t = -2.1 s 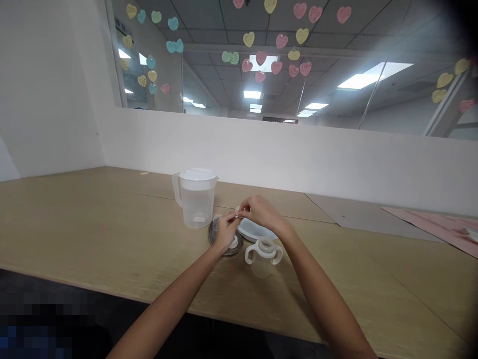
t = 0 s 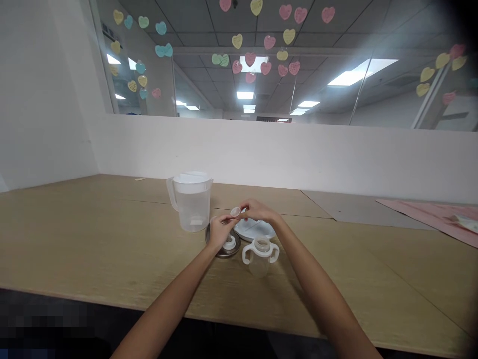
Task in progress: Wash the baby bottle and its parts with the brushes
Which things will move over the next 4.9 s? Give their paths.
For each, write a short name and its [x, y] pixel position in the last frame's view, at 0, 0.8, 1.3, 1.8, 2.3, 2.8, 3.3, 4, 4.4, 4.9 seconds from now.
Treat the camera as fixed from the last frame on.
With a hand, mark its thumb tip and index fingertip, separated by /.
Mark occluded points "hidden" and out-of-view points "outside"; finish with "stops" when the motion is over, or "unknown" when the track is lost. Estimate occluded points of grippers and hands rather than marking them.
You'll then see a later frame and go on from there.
white bottle collar ring: [229, 243] [230, 244] [225, 231] [225, 216] [232, 219] [236, 216] [231, 214] [232, 215] [236, 212] [241, 210]
clear silicone nipple: hidden hidden hidden [225, 217] [232, 219] hidden hidden [235, 211] [239, 209] [244, 205]
clear bottle straw with disc: [235, 212] [251, 209] [254, 207] [257, 227] [263, 241] stops
left hand: [239, 219]/[237, 220] [227, 231]/[230, 233] [219, 221]/[220, 222] [222, 217]/[221, 213] [229, 216]/[231, 213] [236, 217]/[236, 213] [232, 216]/[233, 211] [232, 219]/[232, 210] [232, 216]/[233, 207] [235, 216]/[239, 208]
right hand: [237, 218]/[236, 218] [252, 209]/[252, 214] [256, 210]/[253, 213] [262, 239]/[257, 230] [231, 216]/[234, 216] [234, 215]/[240, 213] [231, 209]/[238, 218] [235, 202]/[241, 211] [238, 208]/[244, 209] [247, 204]/[251, 204]

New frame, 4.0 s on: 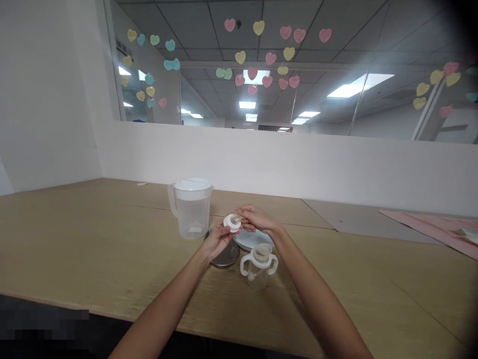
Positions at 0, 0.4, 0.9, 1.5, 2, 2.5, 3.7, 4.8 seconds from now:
clear baby bottle with white handles: [258, 268] [258, 268] [258, 268] [262, 267] [259, 264] [260, 265] [258, 258] [260, 258]
white bottle collar ring: [232, 223] [236, 220] [241, 218] [263, 253] [262, 252] [263, 252] [261, 245] [263, 248]
clear silicone nipple: [235, 219] [239, 217] [244, 213] [263, 241] stops
clear dome bottle cap: hidden hidden hidden [215, 237] [215, 237] [215, 237] [214, 226] [263, 241]
left hand: [232, 227]/[232, 218] [232, 224]/[234, 215] [235, 225]/[240, 216] [264, 270]/[264, 236] [263, 269]/[261, 236] [264, 270]/[261, 237] [217, 239]/[220, 221] [259, 251]/[264, 231]
right hand: [235, 210]/[241, 220] [238, 217]/[244, 217] [247, 213]/[252, 212] [268, 249]/[258, 236] [275, 248]/[270, 243] [277, 248]/[279, 239] [253, 252]/[261, 231] [255, 250]/[266, 232]

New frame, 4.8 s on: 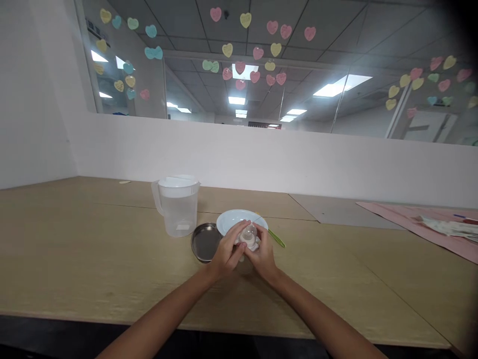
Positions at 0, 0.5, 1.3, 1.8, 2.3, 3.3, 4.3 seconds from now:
white bottle collar ring: [249, 241] [249, 242] [250, 244] [249, 247] [248, 244] [245, 244] [267, 221]
clear silicone nipple: [249, 234] [250, 235] [251, 237] [250, 238] [249, 235] [245, 234] [278, 222]
clear dome bottle cap: [249, 234] [250, 234] [251, 236] [274, 234] [266, 233] [253, 230] hidden
left hand: [245, 245]/[250, 225] [244, 247]/[249, 229] [255, 263]/[250, 238] [256, 265]/[250, 234] [253, 261]/[249, 234] [250, 262]/[243, 227] [252, 263]/[245, 226]
right hand: [242, 244]/[253, 226] [242, 243]/[254, 228] [246, 246]/[250, 230] [263, 239]/[277, 221] [260, 236]/[248, 232] [261, 226]/[256, 219] [267, 226]/[262, 212]

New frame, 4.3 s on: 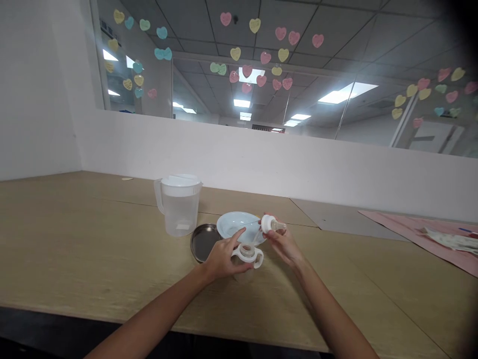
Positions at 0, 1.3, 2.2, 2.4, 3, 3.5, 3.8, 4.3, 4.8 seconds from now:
clear plastic pitcher with white lid: [180, 204] [180, 204] [180, 204] [180, 204] [182, 202] [202, 201] [206, 204] [214, 202] [183, 195]
white bottle collar ring: [268, 224] [265, 224] [276, 228] [266, 230] [247, 242] [247, 236] stops
clear bottle straw with disc: [247, 248] [250, 246] [251, 212] hidden hidden hidden hidden hidden hidden
left hand: [251, 266]/[245, 228] [253, 265]/[251, 233] [254, 210]/[255, 210] [243, 235]/[244, 230] [195, 211]/[165, 201] [204, 218]/[198, 201] [205, 220]/[205, 203] [209, 223]/[196, 203] [201, 212]/[165, 201]
right hand: [268, 230]/[264, 215] [261, 228]/[264, 217] [263, 229]/[270, 221] [259, 229]/[261, 228] [254, 234]/[253, 234] [256, 234]/[256, 229] [261, 230]/[259, 229] [260, 232]/[257, 231] [273, 225]/[268, 228]

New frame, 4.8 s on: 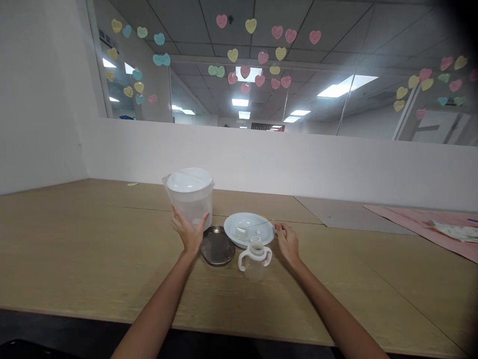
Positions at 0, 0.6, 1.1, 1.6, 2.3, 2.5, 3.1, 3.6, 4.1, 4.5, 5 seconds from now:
clear plastic pitcher with white lid: [190, 199] [187, 208] stops
clear bottle straw with disc: hidden hidden hidden hidden [236, 222] [234, 220] [236, 217] [233, 215] [220, 210] [218, 223] hidden
yellow sponge brush with green handle: hidden [277, 236] [275, 229] [279, 221] [263, 221] [261, 223] [262, 226] [262, 220] [258, 226] [262, 224] [264, 226]
left hand: [208, 215]/[173, 206] [202, 216]/[169, 210] [248, 235]/[247, 240] [246, 231]/[251, 227] [243, 223]/[228, 207] [241, 223]/[231, 210] [240, 220]/[237, 215] [234, 218]/[228, 213] [220, 210]/[214, 207] [219, 224]/[212, 218] [225, 222]/[225, 221]
right hand: [279, 225]/[274, 227] [282, 242]/[282, 239] [288, 243]/[285, 241] [291, 238]/[287, 234] [282, 232]/[278, 233] [279, 234]/[277, 238] [277, 236]/[277, 245] [280, 232]/[276, 234] [277, 233]/[272, 232] [274, 226]/[272, 224] [279, 220]/[274, 223]

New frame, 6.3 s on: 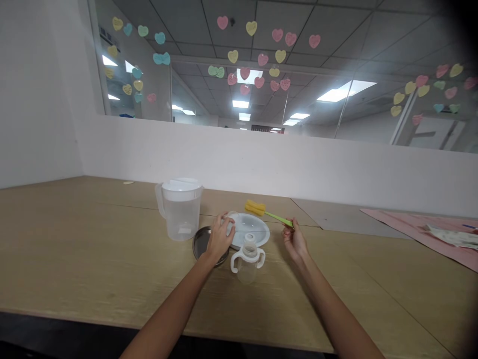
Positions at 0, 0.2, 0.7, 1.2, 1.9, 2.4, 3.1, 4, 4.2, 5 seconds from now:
white bottle collar ring: [249, 238] [249, 238] [249, 238] [249, 238] [249, 238] [249, 238] [249, 238] [231, 232] [231, 234] [233, 238]
clear silicone nipple: hidden hidden hidden hidden [235, 225] [218, 239] [211, 235] hidden hidden hidden
clear dome bottle cap: [230, 226] [232, 225] [210, 219] [208, 227] [206, 237] hidden hidden hidden hidden hidden
yellow sponge brush with green handle: [269, 214] [259, 220] [261, 220] [261, 222] [262, 223] [269, 231] [269, 231] [260, 228] [253, 230] [248, 235]
left hand: [233, 227]/[235, 223] [236, 229]/[235, 217] [216, 222]/[215, 210] [220, 227]/[225, 222] [232, 227]/[234, 229] [214, 233]/[217, 236] [209, 236]/[214, 231] [232, 239]/[230, 235] [233, 240]/[228, 226] [236, 245]/[233, 232]
right hand: [292, 217]/[287, 221] [285, 218]/[280, 221] [285, 219]/[281, 222] [286, 219]/[281, 222] [285, 220]/[280, 223] [298, 219]/[289, 226] [287, 223]/[279, 228] [285, 219]/[280, 226] [276, 221]/[270, 226] [273, 225]/[267, 229]

